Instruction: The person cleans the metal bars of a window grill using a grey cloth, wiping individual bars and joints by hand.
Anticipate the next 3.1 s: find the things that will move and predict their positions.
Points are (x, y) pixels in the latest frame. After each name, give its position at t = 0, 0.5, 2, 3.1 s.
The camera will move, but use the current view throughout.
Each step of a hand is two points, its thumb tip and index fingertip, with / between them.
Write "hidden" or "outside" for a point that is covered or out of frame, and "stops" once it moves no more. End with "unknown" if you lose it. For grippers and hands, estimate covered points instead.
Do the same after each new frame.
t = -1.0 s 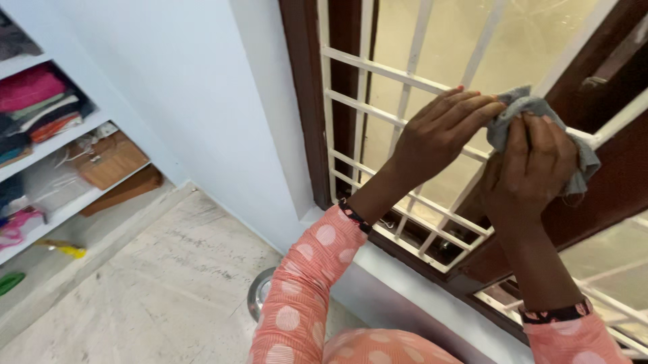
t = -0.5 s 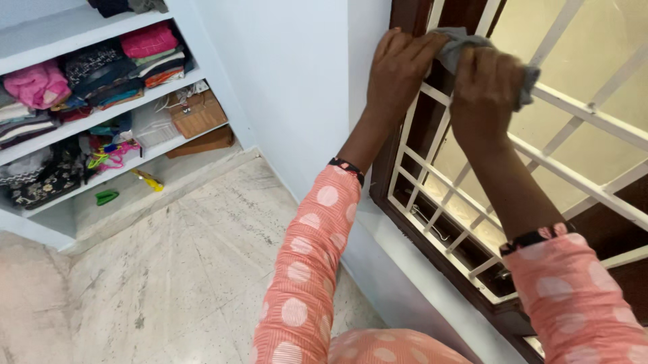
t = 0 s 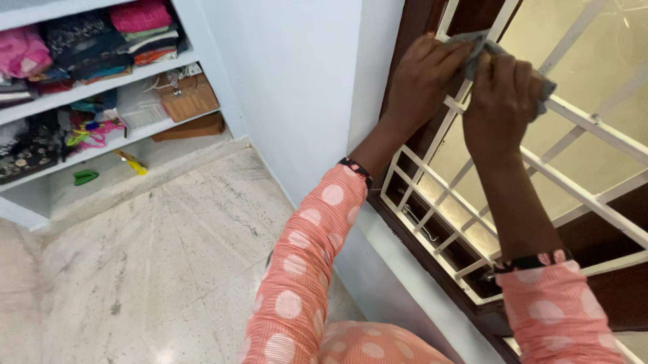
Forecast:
grey cloth: (496, 59) (596, 113) (443, 83) outside
left hand: (453, 61)/(469, 40) (568, 140)/(591, 118) (426, 102)/(437, 84) (640, 279)/outside
right hand: (492, 80)/(491, 59) (617, 159)/(615, 142) (444, 108)/(448, 92) outside

